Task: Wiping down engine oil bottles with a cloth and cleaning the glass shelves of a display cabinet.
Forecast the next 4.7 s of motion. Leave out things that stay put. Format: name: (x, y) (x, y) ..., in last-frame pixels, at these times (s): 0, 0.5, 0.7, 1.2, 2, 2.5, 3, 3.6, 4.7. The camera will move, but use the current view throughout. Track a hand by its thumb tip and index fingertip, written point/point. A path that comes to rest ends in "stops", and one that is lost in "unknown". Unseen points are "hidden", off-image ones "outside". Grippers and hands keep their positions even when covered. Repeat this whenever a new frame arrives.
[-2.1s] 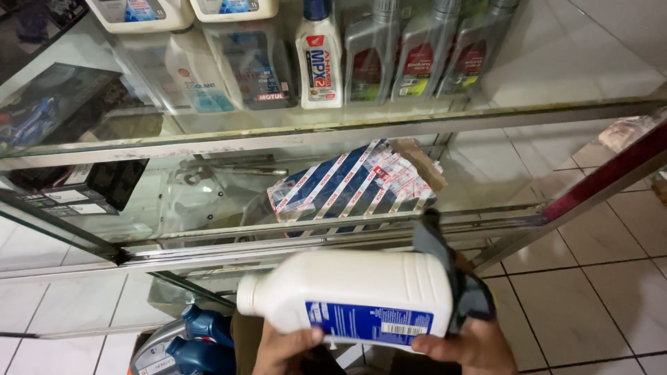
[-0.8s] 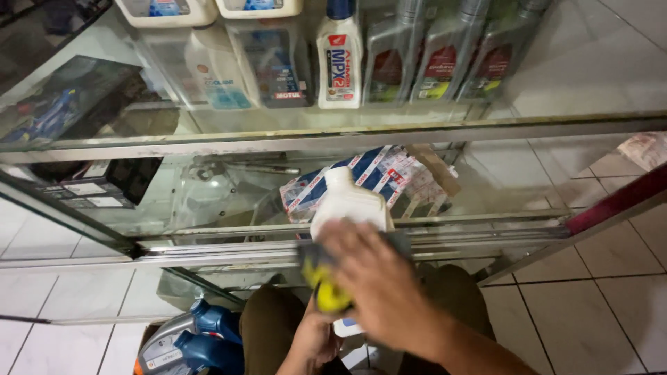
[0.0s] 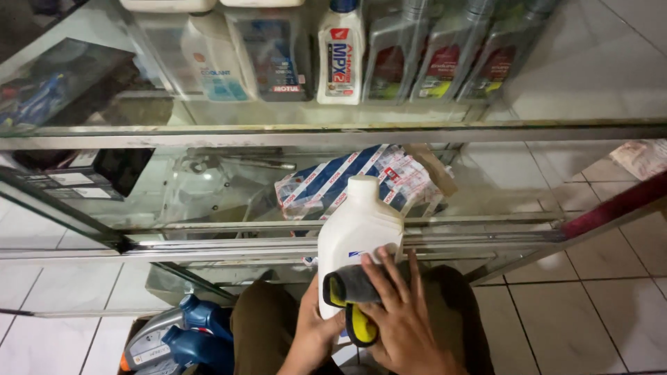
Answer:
white Shell Helix oil bottle: (357, 255) (355, 259) (354, 244) (355, 257) (355, 245) (355, 252) (341, 255) (319, 266) (367, 274)
grey and yellow cloth: (356, 297) (360, 184) (333, 251) (330, 172) (353, 284) (366, 225) (340, 371) (380, 336) (380, 321)
left hand: (355, 311)/(348, 271) (348, 304)/(351, 277) (342, 298)/(347, 279) (345, 301)/(348, 268) (334, 306)/(344, 269) (343, 293)/(352, 266) (322, 307)/(355, 278) (338, 313)/(343, 287) (362, 343)/(354, 291)
right hand: (356, 324)/(349, 293) (358, 217)/(352, 168) (309, 295)/(312, 253) (316, 185)/(331, 168) (330, 317)/(327, 276) (356, 257)/(362, 229) (310, 307)/(316, 305) (383, 338)/(391, 324) (352, 374)/(348, 351)

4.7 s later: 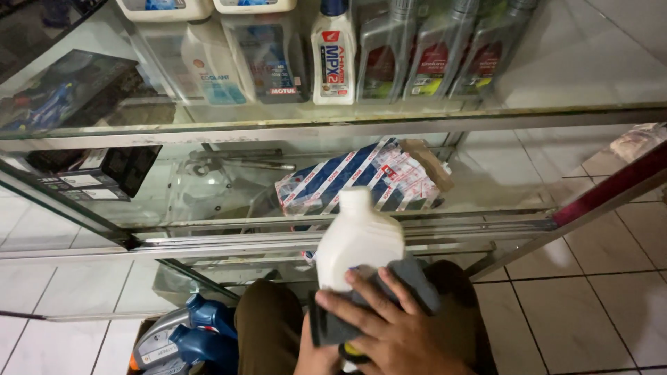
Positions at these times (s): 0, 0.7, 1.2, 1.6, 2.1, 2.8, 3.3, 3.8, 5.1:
white Shell Helix oil bottle: (360, 266) (345, 275) (353, 278) (351, 252) (323, 250) (335, 282) (297, 284) (291, 280) (310, 286)
grey and yellow cloth: (370, 307) (357, 291) (400, 242) (419, 299) (366, 331) (368, 223) (387, 275) hidden (366, 303)
left hand: (355, 331)/(347, 282) (350, 338)/(331, 278) (356, 335)/(345, 284) (338, 290)/(322, 249) (341, 302)/(330, 269) (347, 316)/(328, 268) (313, 316)/(293, 272) (342, 332)/(305, 298) (329, 339)/(306, 278)
right hand: (343, 356)/(340, 337) (341, 321)/(333, 286) (401, 272)/(380, 269) (389, 329)/(395, 276) (363, 327)/(368, 295) (356, 243)/(348, 221) (377, 289)/(358, 256) unknown

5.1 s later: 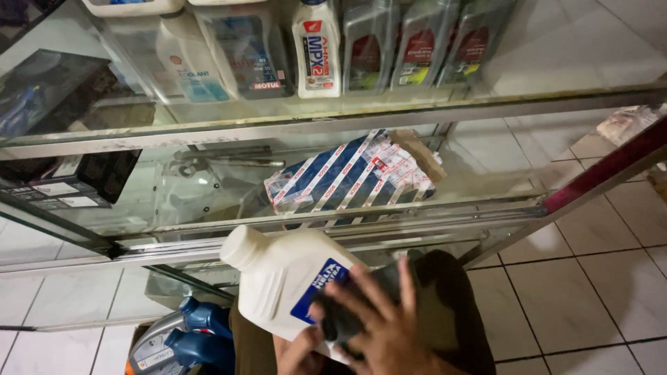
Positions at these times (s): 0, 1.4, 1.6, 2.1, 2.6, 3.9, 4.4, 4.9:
white Shell Helix oil bottle: (302, 286) (350, 249) (344, 262) (344, 241) (332, 244) (329, 245) (335, 252) (341, 232)
grey and yellow cloth: (360, 304) (346, 319) (341, 220) (326, 246) (353, 226) (357, 239) (333, 223) (322, 295)
left hand: (322, 341)/(298, 278) (326, 331)/(336, 278) (327, 337)/(345, 279) (312, 320)/(336, 271) (328, 307)/(339, 272) (325, 304)/(335, 264) (321, 304)/(330, 271) (322, 301)/(324, 265)
right hand: (329, 344)/(317, 306) (349, 355)/(329, 328) (336, 248)/(322, 224) (288, 286)/(296, 261) (327, 256)/(360, 206) (353, 279)/(359, 224) (337, 244)/(351, 214) (324, 328)/(307, 264)

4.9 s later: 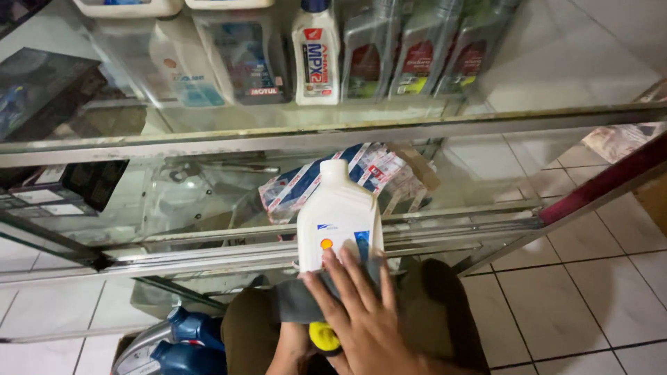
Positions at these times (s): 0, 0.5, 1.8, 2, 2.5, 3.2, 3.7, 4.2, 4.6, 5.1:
white Shell Helix oil bottle: (339, 240) (337, 262) (333, 252) (332, 262) (337, 268) (342, 260) (337, 247) (333, 251) (332, 251) (305, 276)
grey and yellow cloth: (323, 304) (304, 215) (321, 243) (306, 195) (296, 219) (350, 182) (344, 302) (324, 240) (333, 272) (386, 312)
left hand: (321, 310)/(322, 273) (322, 312)/(331, 271) (324, 309)/(330, 271) (322, 312)/(328, 273) (324, 312)/(328, 275) (329, 301)/(333, 269) (309, 283)/(333, 276) (311, 288)/(330, 270) (318, 292)/(329, 266) (301, 341)/(300, 288)
right hand: (324, 338)/(308, 273) (313, 237)/(297, 196) (326, 272)/(307, 236) (307, 216)/(295, 183) (285, 257)/(284, 240) (358, 201)/(360, 172) (348, 338)/(334, 294) (324, 266)/(318, 226) (341, 297)/(338, 255) (351, 360)/(383, 295)

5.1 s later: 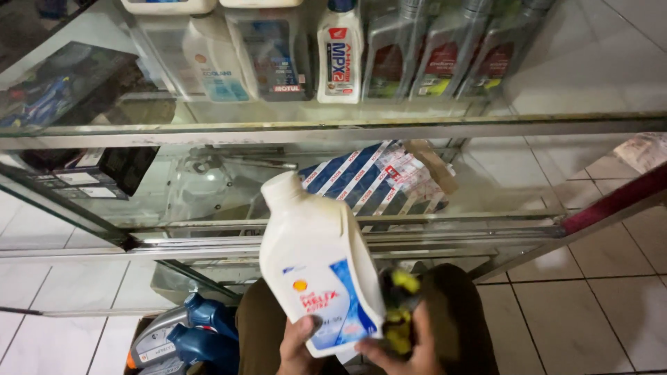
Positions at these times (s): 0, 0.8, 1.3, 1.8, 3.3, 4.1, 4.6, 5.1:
white Shell Helix oil bottle: (321, 266) (354, 282) (335, 256) (346, 252) (337, 269) (329, 258) (341, 255) (341, 249)
grey and yellow cloth: (399, 307) (425, 321) (433, 299) (457, 265) (359, 211) (373, 218) (404, 229) (367, 247)
left hand: (313, 327)/(315, 277) (293, 303)/(288, 245) (305, 295)/(274, 251) (326, 294)/(281, 256) (340, 301)/(299, 263) (324, 287)/(319, 271) (336, 303)/(328, 278) (332, 294)/(326, 269)
right hand: (362, 350)/(397, 290) (405, 315)/(401, 329) (405, 312)/(440, 246) (466, 284)/(456, 251) (347, 215)/(340, 196) (356, 234)/(356, 211) (386, 248)/(389, 232) (348, 287)/(350, 247)

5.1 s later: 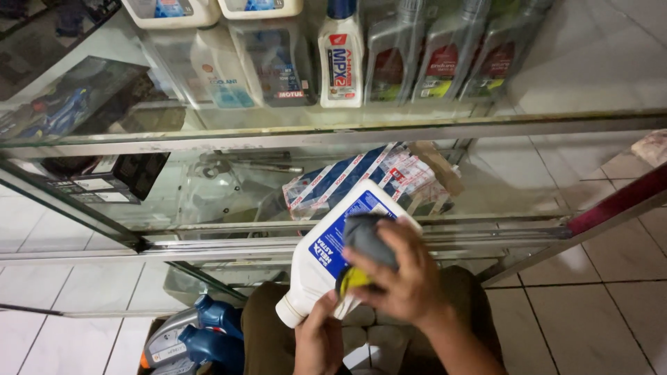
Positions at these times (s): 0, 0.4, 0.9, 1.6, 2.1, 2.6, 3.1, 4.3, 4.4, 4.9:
white Shell Helix oil bottle: (342, 253) (352, 248) (338, 267) (397, 261) (356, 259) (353, 251) (357, 268) (356, 274) (359, 279) (354, 262)
grey and yellow cloth: (365, 250) (316, 278) (398, 204) (484, 320) (391, 320) (323, 293) (364, 206) (331, 189) (330, 212) (367, 297)
left hand: (333, 298)/(327, 273) (343, 315)/(307, 276) (340, 320)/(302, 284) (361, 311)/(349, 258) (360, 315)/(344, 264) (355, 330)/(353, 283) (355, 311)/(355, 277) (351, 301)/(351, 280) (350, 298)/(354, 281) (327, 288)/(351, 281)
right hand: (347, 290)/(348, 250) (302, 328)/(292, 296) (387, 223)/(382, 179) (481, 328)/(467, 279) (377, 344)/(366, 317) (315, 346)/(289, 271) (350, 232)/(353, 183) (344, 204)/(322, 169) (344, 228)/(315, 193) (388, 322)/(364, 287)

